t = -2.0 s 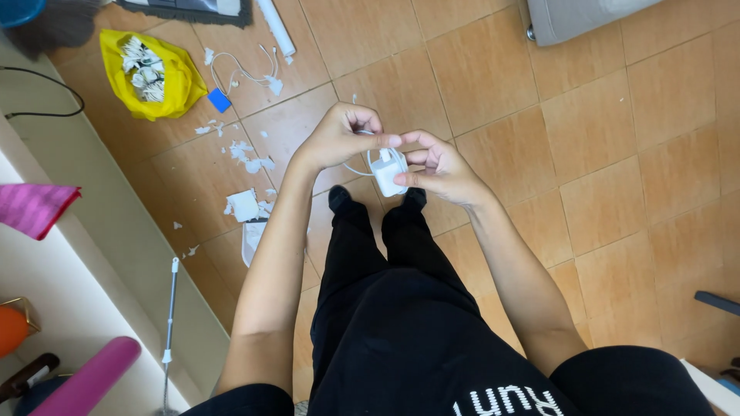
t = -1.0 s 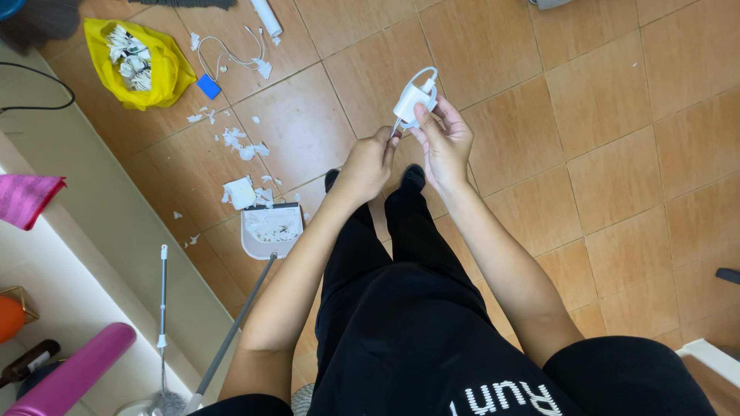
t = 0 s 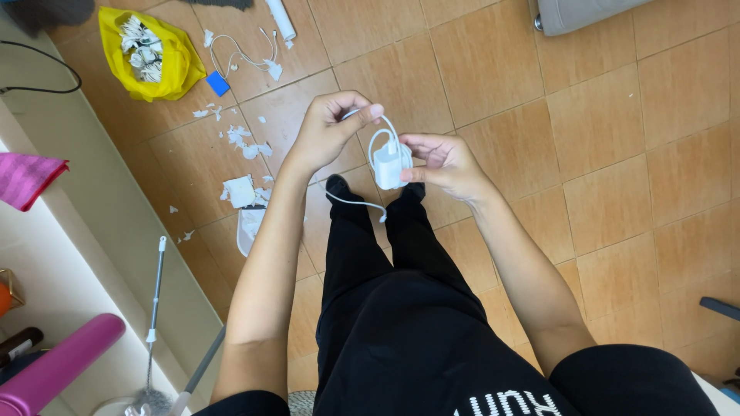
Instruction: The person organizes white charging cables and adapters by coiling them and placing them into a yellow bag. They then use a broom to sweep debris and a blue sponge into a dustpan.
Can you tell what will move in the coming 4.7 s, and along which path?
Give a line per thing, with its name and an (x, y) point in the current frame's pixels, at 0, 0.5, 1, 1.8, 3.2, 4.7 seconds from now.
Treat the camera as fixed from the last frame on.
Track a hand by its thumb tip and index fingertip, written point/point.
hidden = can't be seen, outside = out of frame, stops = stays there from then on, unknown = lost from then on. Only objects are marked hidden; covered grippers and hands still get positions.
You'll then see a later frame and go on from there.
white charger with cable: (391, 164) (399, 114) (409, 95) (393, 135) (387, 116) (316, 98)
left hand: (378, 111)/(377, 118) (381, 127)/(392, 118) (390, 133)/(396, 124) (371, 123)/(361, 115) (361, 135)/(358, 133) (304, 118)/(310, 101)
right hand: (404, 178)/(394, 140) (412, 121)/(407, 92) (415, 106)/(425, 77) (400, 150)/(394, 115) (392, 132)/(392, 96) (327, 113)/(315, 73)

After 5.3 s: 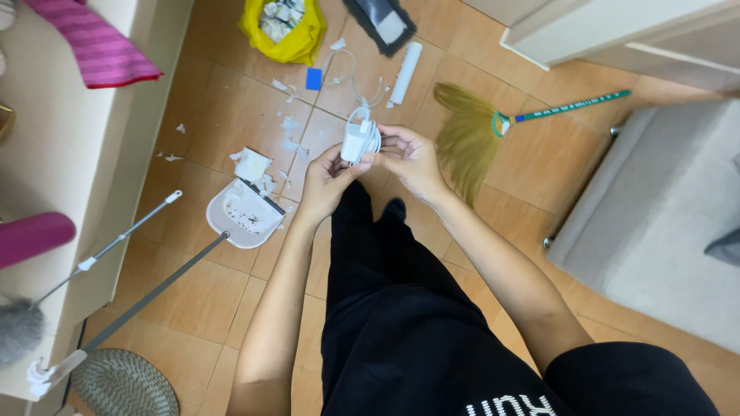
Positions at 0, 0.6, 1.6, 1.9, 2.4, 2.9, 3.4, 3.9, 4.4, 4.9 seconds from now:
white charger with cable: (361, 140) (246, 68) (277, 37) (291, 50) (295, 40) (293, 31) (293, 38) (293, 43) (294, 41) (301, 37)
left hand: (364, 167)/(361, 145) (253, 76)/(255, 60) (276, 33)/(289, 39) (286, 38)/(300, 44) (282, 34)/(291, 41) (302, 33)/(281, 23) (281, 39)/(284, 32) (302, 44)/(288, 30) (309, 45)/(287, 30) (312, 41)/(290, 22)
right hand: (371, 156)/(374, 126) (256, 86)/(261, 56) (277, 42)/(270, 11) (293, 53)/(285, 44) (295, 41)/(291, 40) (301, 26)/(294, 23) (298, 42)/(289, 29) (302, 42)/(289, 27) (297, 32)/(294, 29) (305, 27)/(298, 24)

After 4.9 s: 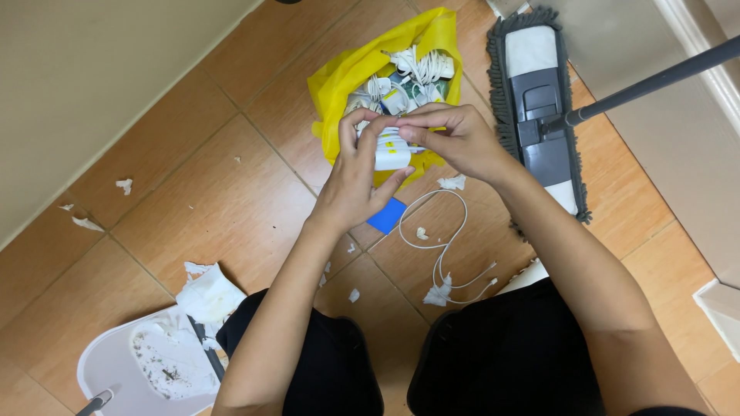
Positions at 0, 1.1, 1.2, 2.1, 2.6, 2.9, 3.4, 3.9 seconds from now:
white charger with cable: (392, 149) (351, 134) (355, 140) (379, 153) (377, 143) (382, 143) (373, 145) (359, 119)
left hand: (410, 170)/(391, 118) (373, 150)/(358, 112) (373, 157)/(353, 125) (388, 172)/(371, 128) (385, 160)/(368, 120) (388, 160)/(375, 122) (380, 161)/(362, 126) (361, 133)/(350, 100)
right hand: (408, 134)/(396, 122) (396, 129)/(376, 112) (393, 146)/(376, 122) (381, 143)/(378, 133) (380, 126)/(372, 121) (388, 124)/(383, 125) (384, 113)/(388, 117) (400, 95)/(394, 97)

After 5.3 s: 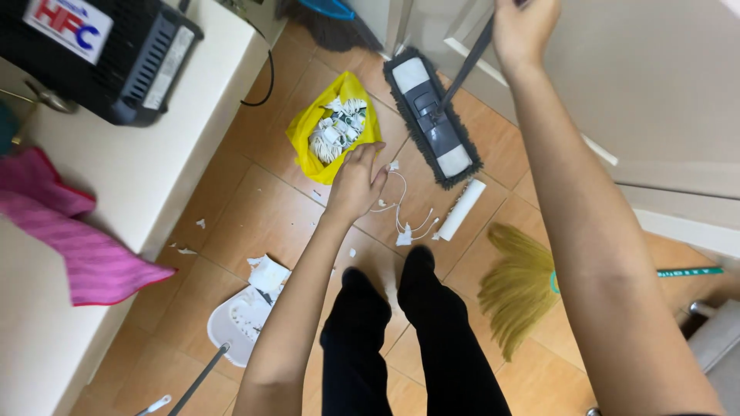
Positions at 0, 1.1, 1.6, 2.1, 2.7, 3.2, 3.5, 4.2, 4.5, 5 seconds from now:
grey flat mop: hidden (586, 366) outside outside (681, 263) outside outside outside outside outside
left hand: (385, 170)/(382, 145) (712, 391)/(723, 342) outside outside outside outside outside outside outside outside

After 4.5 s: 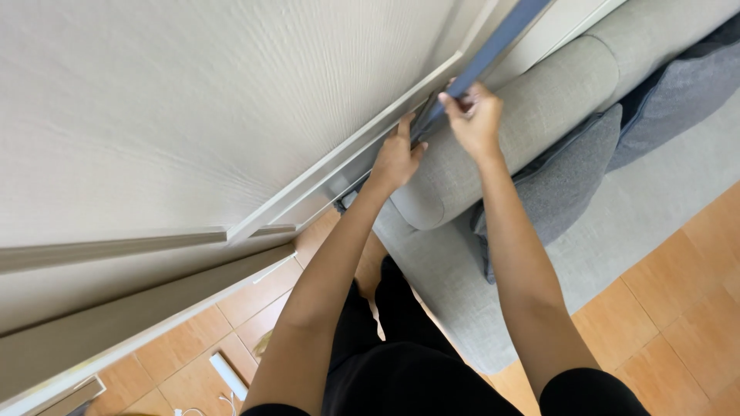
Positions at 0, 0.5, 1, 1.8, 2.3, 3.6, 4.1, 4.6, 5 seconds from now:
grey flat mop: (424, 119) (456, 144) (405, 167) stops
straw broom with green handle: (265, 342) (265, 342) (265, 342) (265, 342) (250, 387) outside outside outside outside
white roll: (228, 376) (228, 376) (228, 376) (228, 376) (228, 376) (228, 376) (228, 376) outside outside
thin white cable: (203, 404) (203, 404) (203, 404) (203, 404) (203, 404) (203, 404) (203, 404) outside outside
left hand: (424, 145)/(409, 113) (426, 173)/(418, 158) (375, 201)/(364, 191) (275, 369)/(263, 365) (295, 378)/(287, 377) outside outside outside outside
right hand: (444, 97)/(449, 84) (510, 82)/(518, 79) (523, 100)/(550, 104) (349, 309)/(340, 309) (319, 303)/(316, 300) outside outside/(126, 396) outside outside

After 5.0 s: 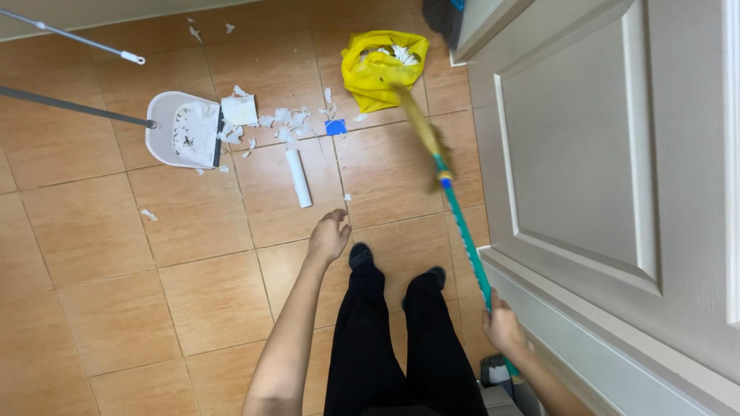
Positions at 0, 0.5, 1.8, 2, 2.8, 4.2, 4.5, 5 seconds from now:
straw broom with green handle: (445, 181) (380, 154) (290, 143) (300, 145) (296, 138) (277, 70) (275, 60) (238, 30)
blue square sponge: (335, 127) (335, 127) (335, 127) (333, 135) (334, 114) (282, 51) outside outside
left hand: (349, 226)/(343, 215) (356, 218)/(354, 201) (256, 158)/(258, 160) (256, 160)/(259, 164) (269, 149)/(271, 154) (254, 45)/(262, 56) (242, 58)/(259, 67) (226, 43)/(240, 55)
right hand: (482, 306)/(491, 284) (391, 216)/(394, 205) (342, 130)/(341, 127) (338, 133)/(339, 126) (338, 118)/(336, 121) (314, 55)/(301, 57) outside outside

